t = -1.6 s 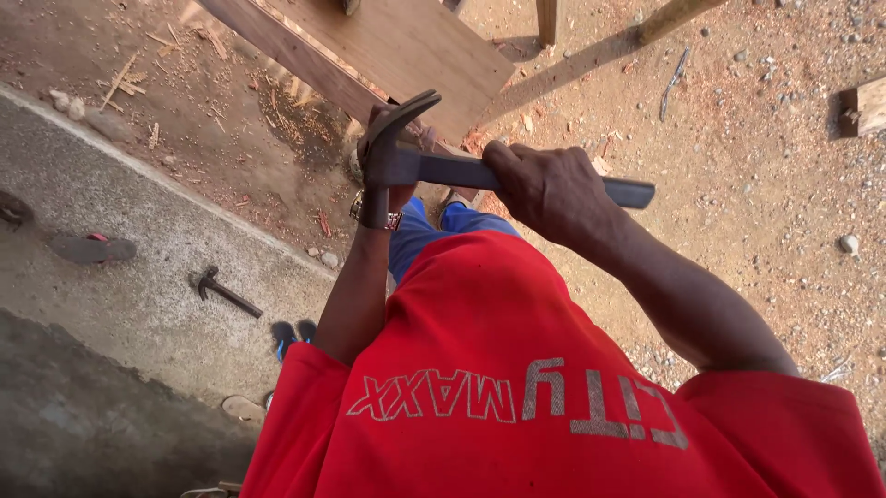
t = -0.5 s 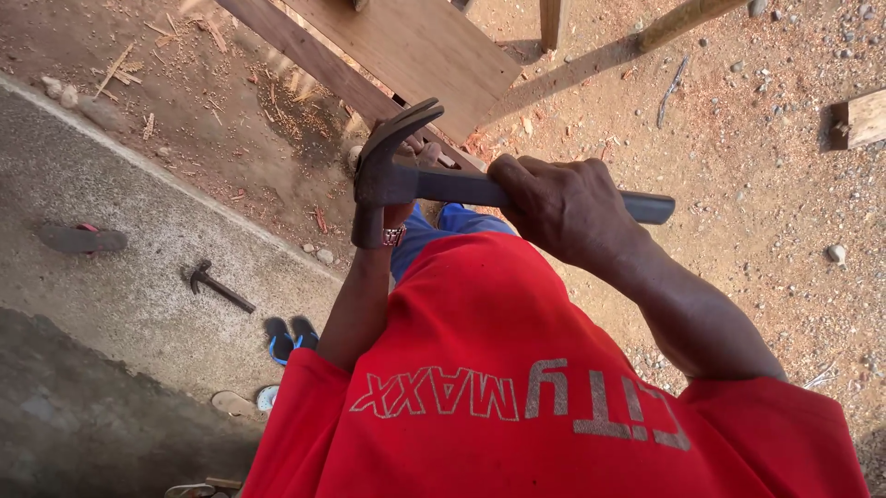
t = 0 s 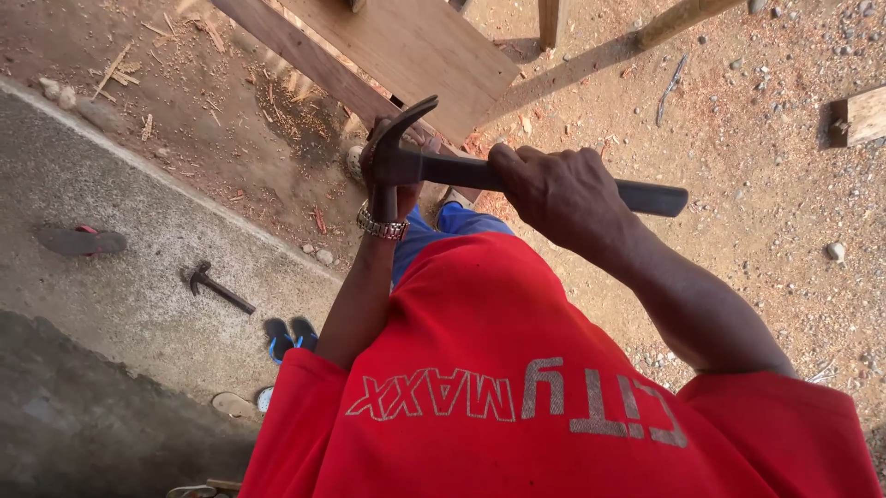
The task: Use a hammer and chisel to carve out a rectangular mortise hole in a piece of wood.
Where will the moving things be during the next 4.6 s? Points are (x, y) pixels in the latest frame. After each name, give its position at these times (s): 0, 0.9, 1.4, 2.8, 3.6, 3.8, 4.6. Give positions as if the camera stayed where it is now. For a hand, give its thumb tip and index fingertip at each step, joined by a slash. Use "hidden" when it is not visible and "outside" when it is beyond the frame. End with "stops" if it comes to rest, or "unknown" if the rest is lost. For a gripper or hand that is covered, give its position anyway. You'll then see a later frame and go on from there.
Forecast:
black claw hammer: (471, 173) (476, 167) (476, 164) (477, 167) (477, 181) (484, 182) (464, 199)
left hand: (438, 136)/(422, 130) (446, 134)/(427, 123) (426, 144)/(421, 130) (443, 126)/(426, 112) (406, 133)/(420, 136) (430, 151)/(399, 131) (426, 160)/(415, 158)
right hand: (504, 180)/(509, 165) (504, 169)/(513, 161) (503, 189)/(515, 173) (501, 178)/(509, 166) (505, 189)/(515, 175) (509, 190)/(521, 174) (487, 190)/(505, 187)

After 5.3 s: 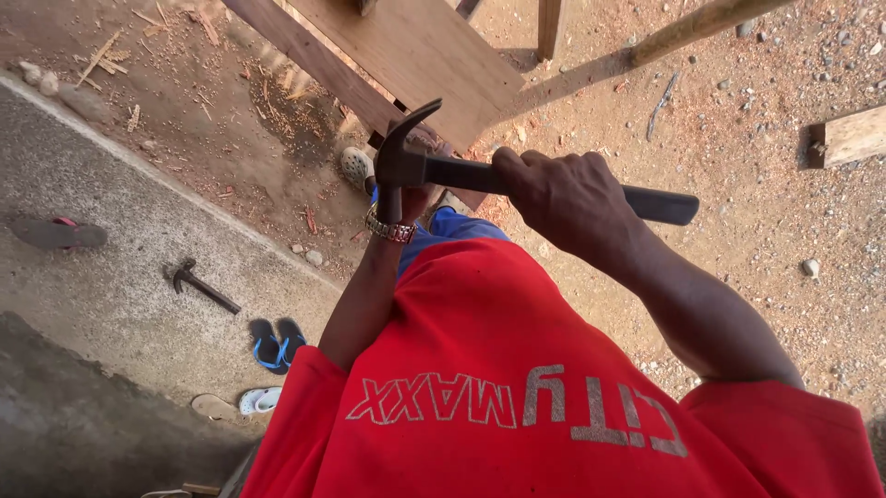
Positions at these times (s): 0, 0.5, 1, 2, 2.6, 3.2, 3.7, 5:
black claw hammer: (478, 176) (480, 163) (494, 172) (486, 173) (509, 142) (597, 242) (556, 302) (588, 234)
wide-blade chisel with frayed wooden handle: hidden hidden hidden hidden (377, 148) (458, 30) (516, 52) outside
narrow chisel with round wooden handle: (365, 6) (365, 6) (365, 6) (365, 6) (365, 6) (365, 6) (365, 6) (345, 30)
left hand: (449, 137)/(433, 125) (452, 132)/(435, 124) (427, 162)/(416, 143) (426, 152)/(414, 134) (424, 137)/(403, 131) (503, 82)/(517, 77) (534, 117)/(551, 104) (406, 39)/(381, 6)
right hand: (509, 176)/(517, 165) (504, 173)/(516, 164) (518, 181)/(531, 169) (513, 184)/(522, 171) (531, 171)/(539, 153) (578, 252)/(587, 258) (537, 306)/(539, 314) (563, 243)/(573, 254)

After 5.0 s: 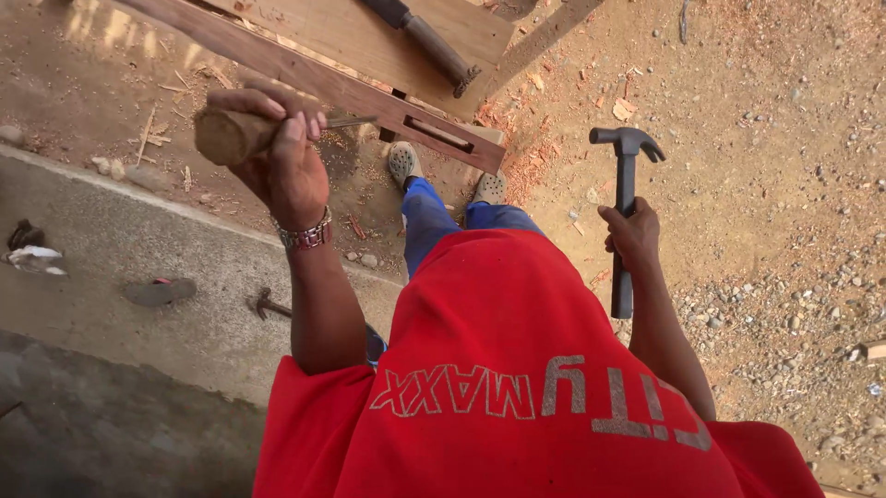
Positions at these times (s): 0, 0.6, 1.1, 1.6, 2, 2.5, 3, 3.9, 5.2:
black claw hammer: (626, 194) (609, 138) (521, 161) (443, 187) (418, 196) (418, 197) (412, 179) (403, 182) (428, 171)
narrow chisel with round wooden handle: (263, 130) (309, 143) (345, 157) (348, 174) (350, 185) (359, 178) (352, 161) hidden hidden
left hand: (294, 122)/(262, 109) (345, 108)/(336, 127) (390, 115)/(371, 134) (380, 152)/(386, 129) (380, 136)/(372, 159) (387, 139)/(371, 141) (387, 134)/(379, 147) (379, 130)/(373, 154) (392, 144)/(385, 147)
right hand: (598, 212)/(616, 220) (577, 170)/(610, 176) (521, 191)/(549, 170) (477, 194)/(479, 163) (461, 180)/(449, 157) (454, 184)/(448, 164) (438, 170)/(435, 150) (446, 177)/(442, 145) (462, 174)/(452, 160)

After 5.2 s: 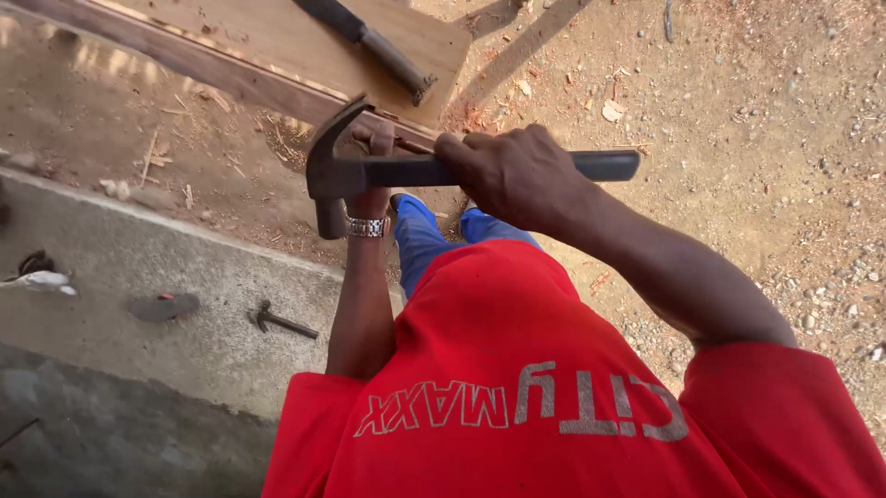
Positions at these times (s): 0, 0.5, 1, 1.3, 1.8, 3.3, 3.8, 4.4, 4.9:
black claw hammer: (422, 170) (424, 162) (417, 171) (422, 158) (421, 170) (421, 166) (425, 167) (443, 163) (430, 182)
narrow chisel with round wooden handle: hidden (285, 148) (336, 144) hidden hidden hidden hidden hidden hidden
left hand: (386, 141)/(380, 144) (341, 104)/(309, 120) (372, 124)/(360, 126) (396, 136)/(387, 131) (390, 131)/(380, 128) (390, 135)/(380, 140) (389, 133)/(383, 133) (384, 144)/(362, 121) (378, 151)/(360, 148)
right hand: (457, 175)/(447, 160) (465, 178)/(462, 145) (456, 183)/(455, 154) (456, 170)/(452, 144) (460, 168)/(459, 152) (451, 174)/(456, 156) (453, 173)/(460, 153) (470, 177)/(480, 159) (464, 192)/(462, 166)

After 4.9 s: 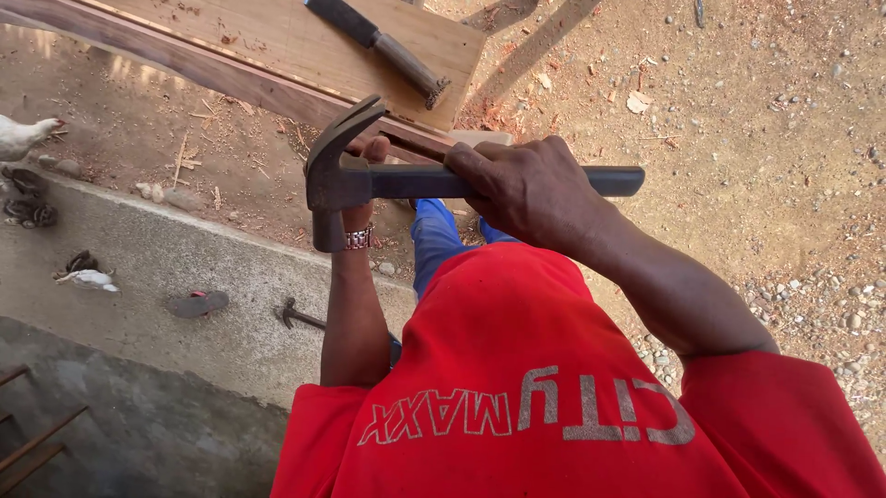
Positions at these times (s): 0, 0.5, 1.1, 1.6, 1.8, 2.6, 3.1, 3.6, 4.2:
black claw hammer: (426, 181) (415, 187) (406, 203) (408, 184) (410, 184) (430, 176) (423, 194) (413, 168) (419, 184)
narrow chisel with round wooden handle: hidden (348, 171) (360, 173) (355, 160) (360, 160) (360, 158) (352, 170) (349, 145) (351, 159)
left hand: (379, 146)/(362, 143) (391, 137)/(383, 158) (387, 134)/(384, 152) (391, 131)/(384, 148) (387, 132)/(381, 137) (381, 138)/(354, 138) (376, 147)/(369, 142) (395, 130)/(378, 146) (399, 141)/(384, 159)
right hand: (463, 191)/(460, 164) (452, 197)/(447, 170) (440, 187)/(435, 169) (433, 188)/(429, 169) (455, 182)/(438, 160) (460, 182)/(464, 159) (455, 195)/(457, 176) (444, 166)/(449, 150) (453, 187)/(453, 162)

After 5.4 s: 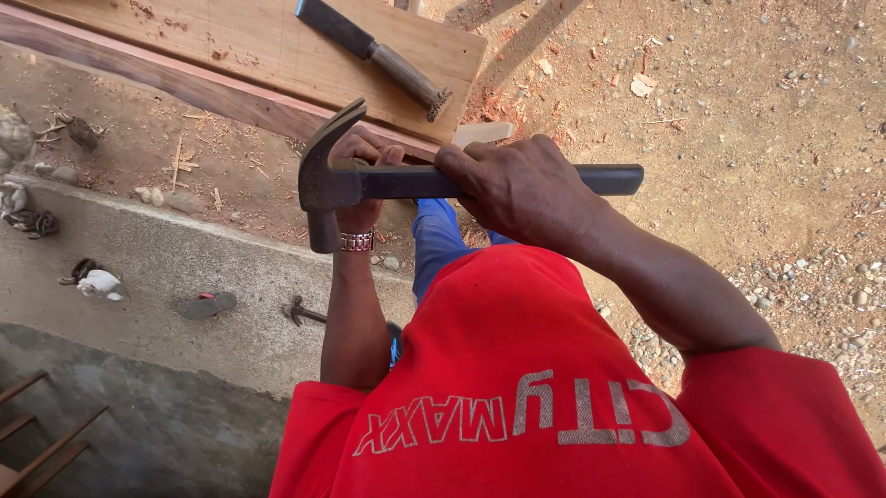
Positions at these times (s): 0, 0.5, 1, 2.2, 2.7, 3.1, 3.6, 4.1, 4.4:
black claw hammer: (422, 181) (420, 192) (430, 178) (414, 191) (422, 189) (426, 172) (409, 193) (396, 201) (413, 175)
left hand: (402, 146)/(382, 166) (417, 150)/(392, 163) (408, 150)/(390, 168) (383, 140)/(370, 163) (384, 137)/(375, 158) (383, 139)/(370, 149) (382, 141)/(371, 168) (377, 136)/(366, 163) (397, 145)/(373, 165)
right hand: (451, 190)/(454, 165) (452, 199)/(449, 174) (462, 184)/(457, 168) (445, 194)/(437, 168) (456, 184)/(446, 161) (455, 181)/(453, 160) (439, 195)/(435, 169) (429, 191)/(432, 174) (442, 187)/(429, 157)

